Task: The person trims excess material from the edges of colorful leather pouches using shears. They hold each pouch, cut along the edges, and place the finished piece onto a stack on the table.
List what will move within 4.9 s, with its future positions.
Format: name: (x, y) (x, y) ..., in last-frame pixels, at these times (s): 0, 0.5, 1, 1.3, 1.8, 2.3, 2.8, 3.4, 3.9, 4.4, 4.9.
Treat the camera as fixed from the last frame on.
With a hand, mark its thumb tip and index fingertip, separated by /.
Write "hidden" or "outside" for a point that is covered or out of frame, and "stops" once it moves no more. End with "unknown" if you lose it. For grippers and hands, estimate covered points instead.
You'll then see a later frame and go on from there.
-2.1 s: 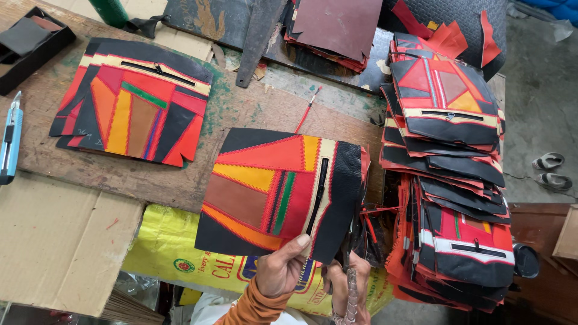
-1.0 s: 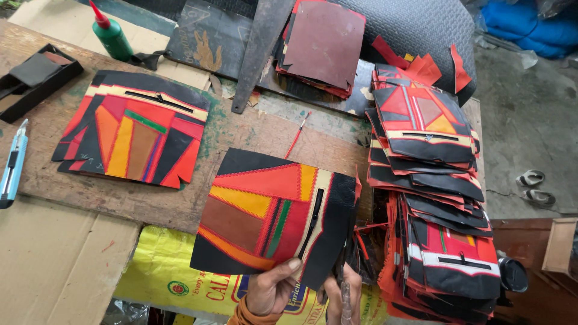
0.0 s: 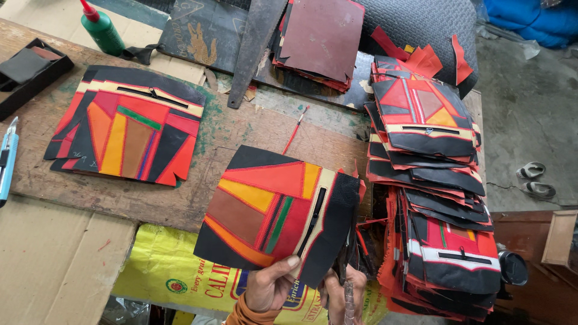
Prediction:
patchwork leather pouch panel with zipper: (279, 214) (280, 215) (280, 219) (286, 226) (288, 222) (289, 220) (281, 226) (291, 233) (302, 245) (297, 249) (273, 233)
black shears with wrapped handle: (347, 269) (349, 269) (357, 265) (361, 263) (364, 258) (368, 257) (365, 259) (417, 231) (421, 233) (416, 238) (390, 236)
left hand: (290, 258)/(294, 239) (291, 260)/(296, 244) (297, 267)/(296, 238) (299, 275)/(297, 244) (300, 267)/(302, 247) (300, 268)/(301, 241) (294, 277)/(293, 249) (291, 292)/(292, 256) (298, 291)/(300, 254) (297, 300)/(297, 268) (220, 261)/(228, 228)
right hand: (325, 264)/(319, 271) (331, 267)/(321, 274) (338, 263)/(329, 272) (343, 263)/(335, 265) (344, 260)/(337, 265) (349, 258)/(341, 268) (350, 264)/(341, 276) (404, 244)/(382, 242) (402, 248)/(388, 245) (391, 252)/(385, 248) (361, 257)/(360, 252)

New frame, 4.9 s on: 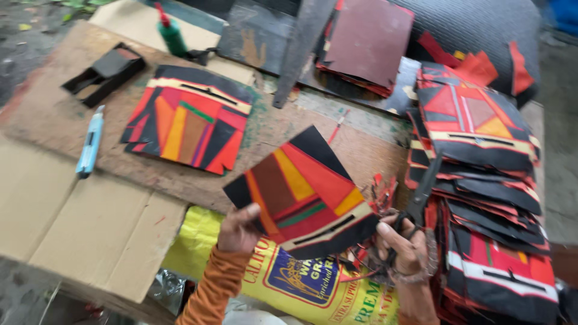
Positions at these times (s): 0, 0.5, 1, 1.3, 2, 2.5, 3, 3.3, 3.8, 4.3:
patchwork leather pouch panel with zipper: (303, 194) (300, 201) (306, 173) (316, 171) (309, 125) (314, 138) (316, 146) (317, 149) (321, 149) (322, 149)
black shears with wrapped handle: (415, 209) (423, 212) (355, 231) (366, 231) (366, 225) (356, 241) (351, 232) (352, 231) (357, 233) (358, 233)
left hand: (254, 209)/(263, 184) (258, 200)/(267, 181) (280, 213)/(270, 191) (279, 177)/(275, 169) (322, 153)/(324, 144) (327, 161)/(328, 148) (338, 174)/(335, 155) (340, 175)/(336, 156) (346, 178)/(341, 159) (348, 178)/(343, 159)
right hand: (384, 228)/(384, 224) (391, 218)/(386, 225) (347, 244)/(340, 257) (358, 241)/(353, 253) (345, 237)/(346, 251) (345, 253)/(337, 254) (338, 240)/(339, 240) (339, 238)/(340, 239) (344, 242)/(342, 245) (344, 242)/(345, 248)

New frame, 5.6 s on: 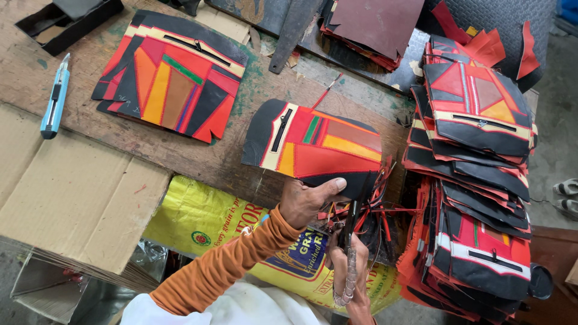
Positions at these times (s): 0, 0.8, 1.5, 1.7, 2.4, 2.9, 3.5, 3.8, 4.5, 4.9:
patchwork leather pouch panel with zipper: (313, 144) (317, 145) (323, 144) (325, 145) (327, 146) (324, 143) (323, 141) (322, 140) (288, 132) (288, 132)
black shears with wrapped handle: (348, 231) (352, 232) (353, 235) (354, 235) (352, 239) (353, 247) (352, 246) (352, 248) (330, 251) (327, 242)
left hand: (341, 182)/(339, 159) (342, 184)/(340, 155) (346, 184)/(347, 161) (346, 184)/(347, 162) (346, 181)/(348, 159) (346, 177)/(349, 158) (345, 177)/(349, 158) (344, 177)/(347, 159) (323, 256)/(321, 224) (349, 317)/(311, 248)
right hand: (334, 238)/(330, 244) (338, 247)/(333, 251) (343, 254)/(337, 256) (343, 256)/(338, 258) (343, 260)/(338, 258) (343, 267)/(338, 269) (344, 265)/(337, 269) (342, 263)/(336, 267) (323, 271)/(323, 290) (321, 259)/(323, 274)

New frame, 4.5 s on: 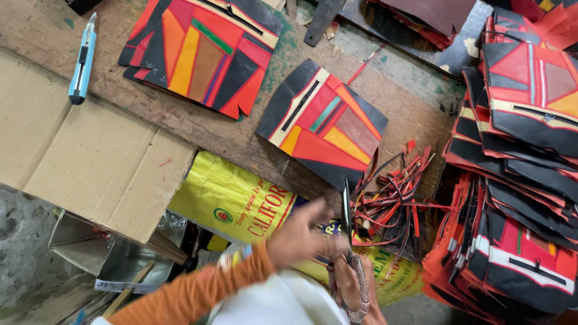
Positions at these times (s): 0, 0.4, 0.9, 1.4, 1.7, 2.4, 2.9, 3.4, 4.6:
patchwork leather pouch panel with zipper: (322, 124) (322, 124) (322, 124) (356, 128) (364, 125) (371, 135) (373, 135) (371, 138) (373, 140)
black shears with wrapped handle: (347, 239) (345, 230) (350, 233) (355, 259) (353, 254) (346, 236) (350, 235) stops
left hand: (342, 246)/(342, 213) (362, 305)/(329, 235) (321, 191)/(319, 183) (330, 146)/(332, 142) (326, 170)/(334, 148) (344, 194)/(352, 166) (344, 186)/(350, 168) (348, 194)/(349, 179) (349, 195)/(345, 187)
right hand: (339, 257)/(337, 275) (338, 246)/(338, 260) (340, 251)/(341, 271) (336, 278)/(337, 283) (338, 268)/(336, 283) (335, 251)/(334, 255) (340, 252)/(338, 257) (340, 253)/(337, 257) (343, 264)/(340, 267)

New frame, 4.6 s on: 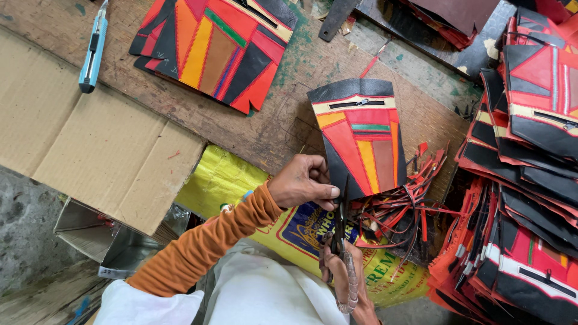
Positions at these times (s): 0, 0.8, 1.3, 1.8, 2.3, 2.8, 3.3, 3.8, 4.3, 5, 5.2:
patchwork leather pouch panel with zipper: (359, 137) (358, 143) (355, 146) (345, 140) (348, 142) (349, 145) (342, 142) (340, 142) stops
black shears with wrapped handle: (340, 233) (342, 237) (343, 239) (345, 238) (344, 239) (347, 241) stops
left hand: (336, 190)/(333, 182) (340, 200)/(337, 201) (338, 204)/(339, 204) (337, 201)/(333, 204) (339, 205)/(334, 209) (339, 196)/(339, 197) (345, 207)/(347, 207) (342, 207)/(340, 210) (345, 209)/(345, 215) (344, 208)/(344, 214) (342, 207)/(341, 214)
right hand: (330, 257)/(327, 260) (333, 259)/(329, 260) (333, 261)/(328, 261) (336, 259)/(334, 265) (335, 262)/(330, 265) (337, 265)/(333, 267) (343, 266)/(341, 270) (337, 264)/(334, 268) (342, 261)/(339, 266) stops

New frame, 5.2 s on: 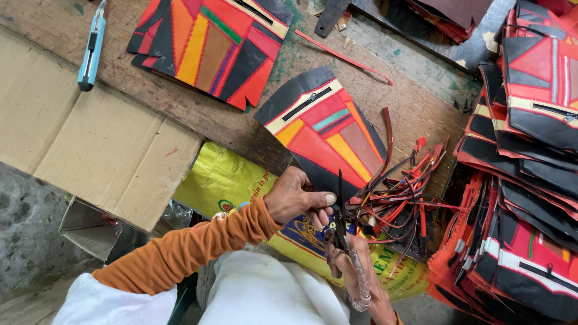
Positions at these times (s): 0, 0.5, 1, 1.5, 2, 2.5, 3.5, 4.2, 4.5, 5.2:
patchwork leather pouch panel with zipper: (323, 132) (323, 132) (322, 131) (325, 132) (323, 125) (332, 130) (319, 128) (317, 128) (313, 118) (315, 119)
left hand: (331, 197)/(330, 204) (328, 199)/(327, 205) (329, 199)/(327, 207) (327, 198)/(325, 204) (330, 190)/(331, 194) (334, 195)/(331, 202) (337, 184)/(340, 166) (337, 185)/(336, 155) (333, 174)/(337, 162) (334, 174)/(337, 145)

